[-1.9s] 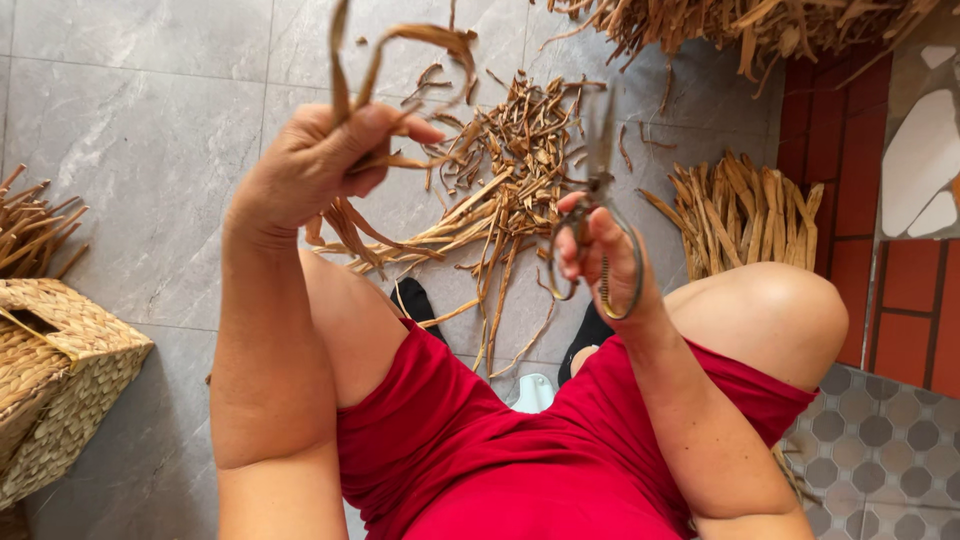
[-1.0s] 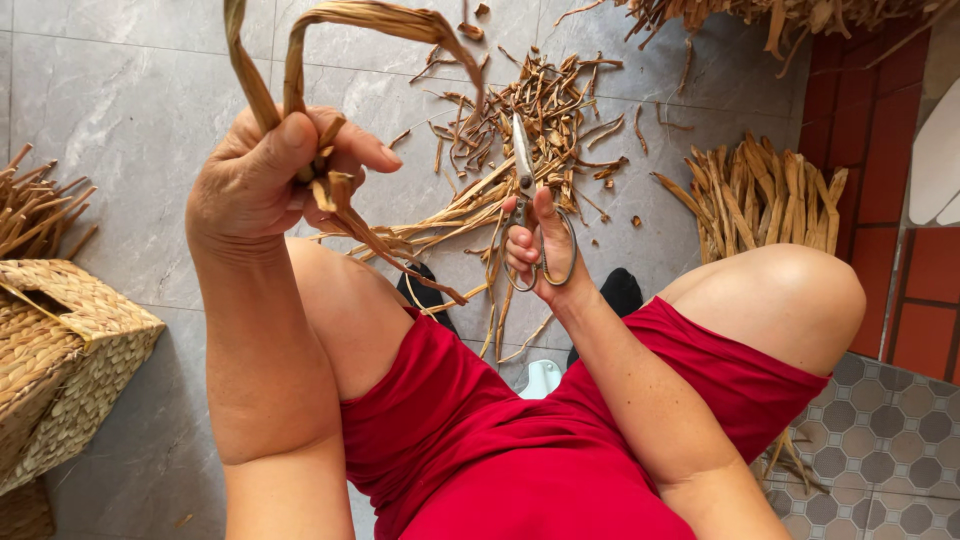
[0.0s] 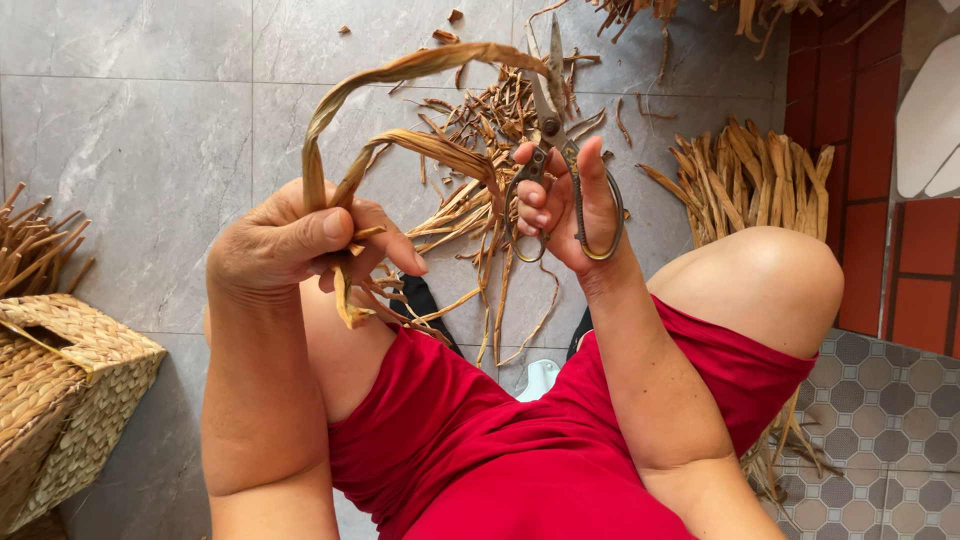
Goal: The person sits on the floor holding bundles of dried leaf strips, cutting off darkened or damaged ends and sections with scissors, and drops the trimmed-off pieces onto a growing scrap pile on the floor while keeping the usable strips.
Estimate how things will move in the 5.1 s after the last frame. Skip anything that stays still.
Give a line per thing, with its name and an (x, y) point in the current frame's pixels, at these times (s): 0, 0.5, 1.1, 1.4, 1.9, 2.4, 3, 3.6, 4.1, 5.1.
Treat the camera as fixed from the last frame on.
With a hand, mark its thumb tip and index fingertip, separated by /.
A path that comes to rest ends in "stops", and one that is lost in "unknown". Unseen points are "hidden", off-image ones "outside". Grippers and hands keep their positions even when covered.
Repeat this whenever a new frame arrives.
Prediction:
metal scissors: (554, 135) (586, 149) (560, 191) outside (765, 368) (777, 433) (794, 519) (862, 418) (821, 204) (544, 178)
small bundle of dried leaf strips: (330, 202) (358, 118) (521, 131) (811, 161) (781, 338) hidden hidden hidden hidden hidden
bundle of long dried leaf strips: (458, 218) (458, 218) (458, 218) (458, 218) (458, 218) (458, 218) (444, 210) (440, 215) (407, 211) (407, 167)
left hand: (332, 216)/(383, 248) (375, 84)/(423, 112) (593, 154)/(588, 144) (655, 180)/(641, 116) (508, 77)/(512, 79) (429, 170)/(425, 164) (520, 248)/(495, 234) (464, 224)/(465, 215) (463, 154)/(446, 148) (497, 130)/(517, 127)
right hand: (604, 145)/(526, 158) (532, 196)/(544, 155) (509, 204)/(549, 160) (930, 243)/outside (807, 337)/(804, 328) (722, 431)/(714, 428) (773, 440)/(763, 438) (832, 380)/(824, 365) (798, 222)/(784, 188) (506, 180)/(515, 131)

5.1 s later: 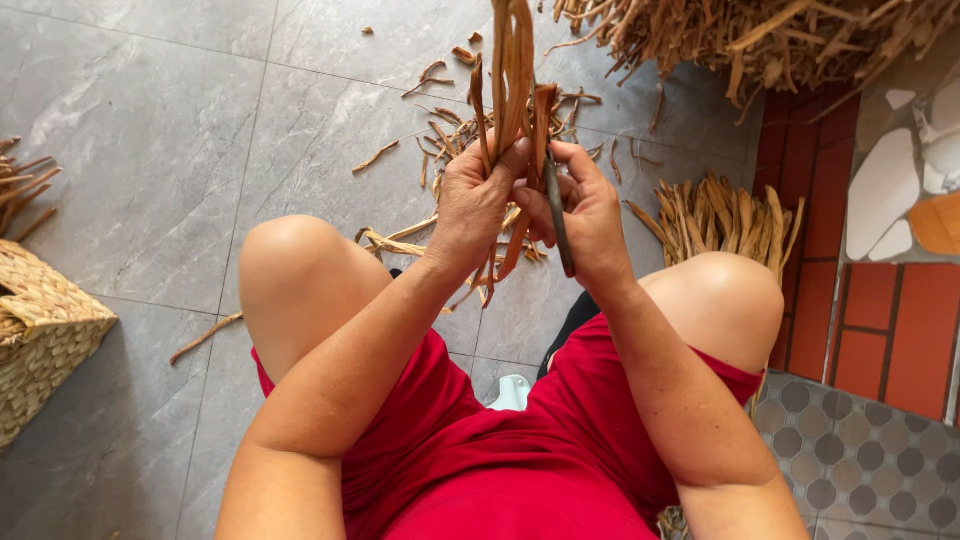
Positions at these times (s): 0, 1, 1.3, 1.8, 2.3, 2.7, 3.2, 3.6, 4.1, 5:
metal scissors: (554, 195) (632, 145) (731, 128) (700, 150) (627, 174) (634, 171) (615, 186) (623, 188) (631, 187) (677, 163)
bundle of long dried leaf strips: (507, 127) (577, 155) (570, 174) (473, 128) (463, 137) (453, 135) (447, 133) (464, 141) (465, 140) (480, 150)
left hand: (519, 145)/(535, 146) (568, 201)/(557, 170) (556, 206)/(564, 190) (480, 145)/(488, 138) (481, 159)/(483, 148) (475, 155)/(476, 133) (474, 157)/(473, 147) (483, 171)/(487, 163) (483, 171)/(489, 155) (492, 181)/(501, 178)
right hand: (519, 191)/(532, 149) (578, 159)/(635, 120) (673, 132)/(722, 104) (671, 181)/(670, 140) (618, 218)/(607, 188) (623, 226)/(614, 184) (604, 233)/(598, 195) (601, 230)/(600, 200) (604, 238)/(611, 186) (631, 199)/(635, 178)

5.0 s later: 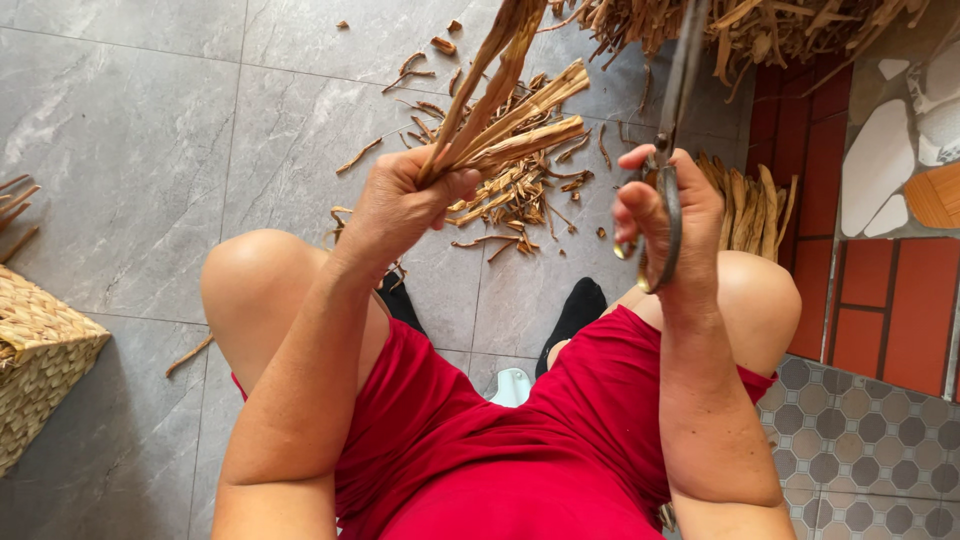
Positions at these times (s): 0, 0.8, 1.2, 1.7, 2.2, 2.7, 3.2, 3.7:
metal scissors: (665, 150) (644, 128) (655, 142) (600, 196) (650, 166) (635, 142) (600, 169) (662, 131)
bundle of long dried leaf strips: (450, 158) (553, 187) (512, 173) (496, 177) (490, 179) (531, 205) (524, 199) (507, 172)
left hand: (476, 179)/(484, 174) (543, 218)/(564, 196) (520, 187)/(533, 166) (499, 195)/(500, 197) (501, 192)/(509, 187) (539, 232)/(530, 231) (535, 239)/(541, 215) (532, 199)/(540, 163)
right hand: (619, 191)/(623, 167) (571, 182)/(600, 133) (608, 184)/(627, 127) (587, 259)/(593, 190) (609, 210)/(623, 171) (586, 170)/(621, 135) (590, 197)/(612, 138) (592, 188)/(624, 129)

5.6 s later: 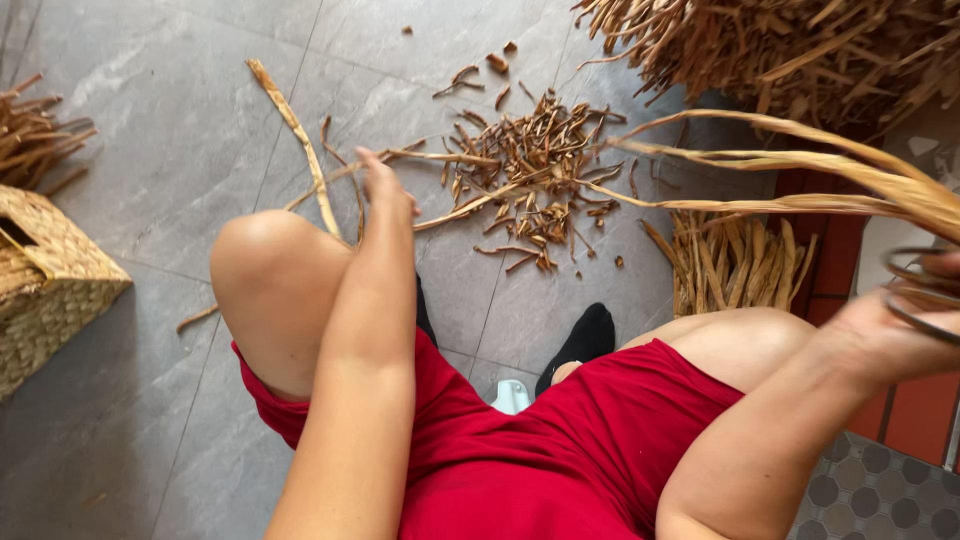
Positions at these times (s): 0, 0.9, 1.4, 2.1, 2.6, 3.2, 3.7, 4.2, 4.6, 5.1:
metal scissors: (922, 285) (613, 247) (538, 274) (610, 217) (608, 226) (602, 222) (637, 221) (628, 215) (645, 192) (680, 204)
bundle of long dried leaf strips: (855, 180) (492, 130) (435, 104) (501, 124) (498, 117) (497, 119) (486, 105) (513, 135) (542, 150) (460, 104)
left hand: (351, 130)/(392, 171) outside outside (533, 129)/(552, 144) (525, 122)/(534, 122) (544, 134)/(535, 126) (531, 113)/(526, 112) (547, 159)/(544, 158) (549, 172)/(527, 174) (469, 114)/(494, 116)
right hand: outside (578, 265)/(593, 234) (535, 303)/(537, 260) (582, 260)/(596, 210) (579, 269)/(599, 217) (569, 257)/(595, 213) (598, 249)/(612, 218) (603, 237)/(608, 217) (598, 232)/(639, 180) (663, 232)/(637, 210)

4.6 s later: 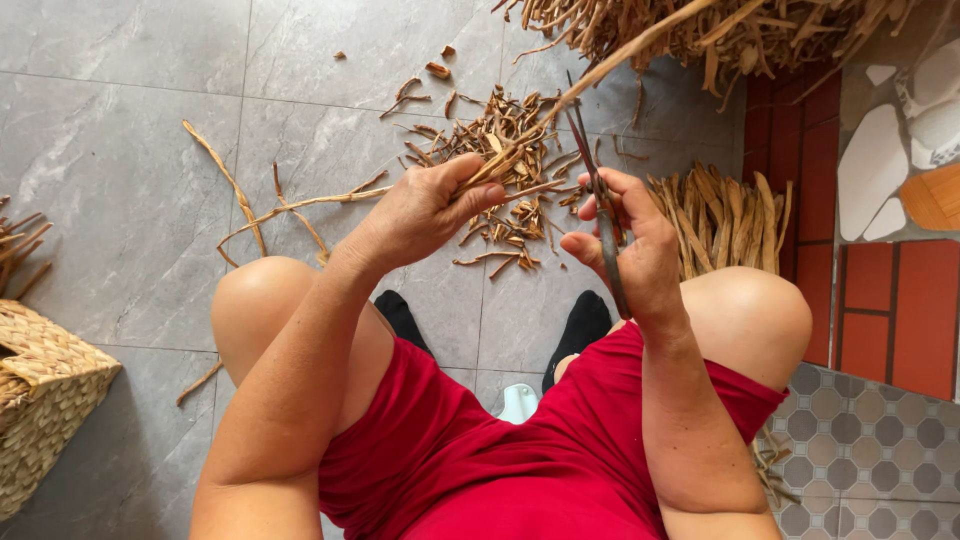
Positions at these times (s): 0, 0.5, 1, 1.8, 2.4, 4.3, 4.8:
metal scissors: (598, 192) (635, 199) (549, 205) (511, 211) (536, 182) (739, 401) (747, 465)
bundle of long dried leaf strips: (487, 168) (390, 145) (382, 159) (369, 159) (477, 140) (740, 368) (755, 384)
left hand: (499, 190)/(479, 193) (402, 154)/(429, 148) (383, 159)/(414, 151) (362, 141)/(403, 131) (510, 157)/(522, 143) (603, 256)/(632, 228) (332, 416)/(306, 410)
right hand: (559, 241)/(591, 180) (621, 234)/(595, 210) (562, 225)/(523, 214) (535, 216)/(487, 222) (489, 229)/(510, 183) (770, 376)/(768, 369) (724, 439)/(734, 446)

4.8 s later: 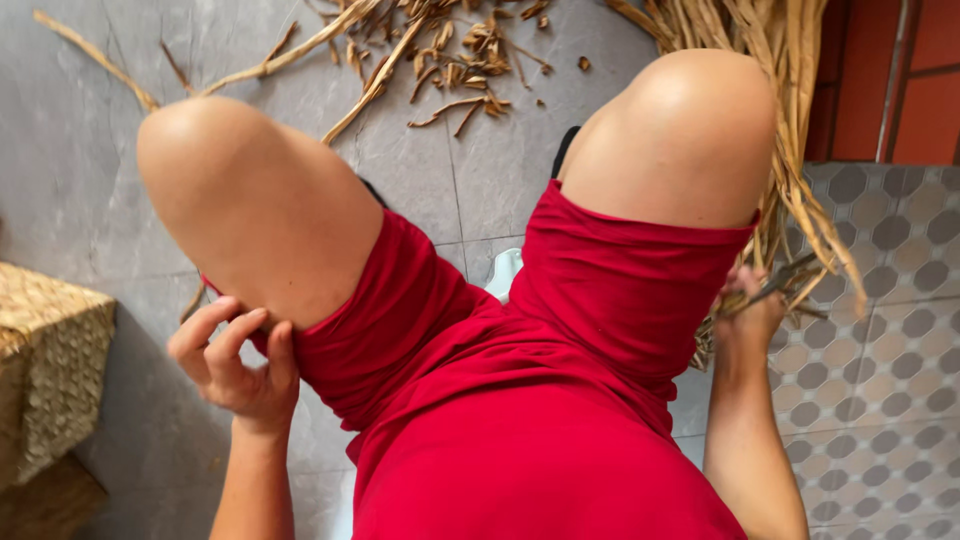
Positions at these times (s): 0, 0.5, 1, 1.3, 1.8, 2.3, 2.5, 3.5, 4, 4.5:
metal scissors: (773, 285) (763, 221) (746, 108) outside outside outside outside outside outside outside
bent dried leaf strip: (293, 54) (293, 54) (293, 54) (293, 54) (244, 74) outside outside (318, 105) hidden hidden
long dried leaf strip: (360, 105) (360, 105) (360, 105) (360, 105) (360, 105) (360, 105) (360, 105) (360, 105) (264, 146) hidden
left hand: (289, 312)/(257, 311) (157, 125)/(166, 127) (273, 45)/(263, 59) (313, 45)/outside (282, 26)/(278, 22) outside outside (395, 73)/(375, 53) (324, 49)/(306, 39) unknown
right hand: (747, 263)/(758, 267) (699, 343)/(699, 342) (940, 162)/(959, 117) (680, 2)/outside outside outside outside outside outside outside

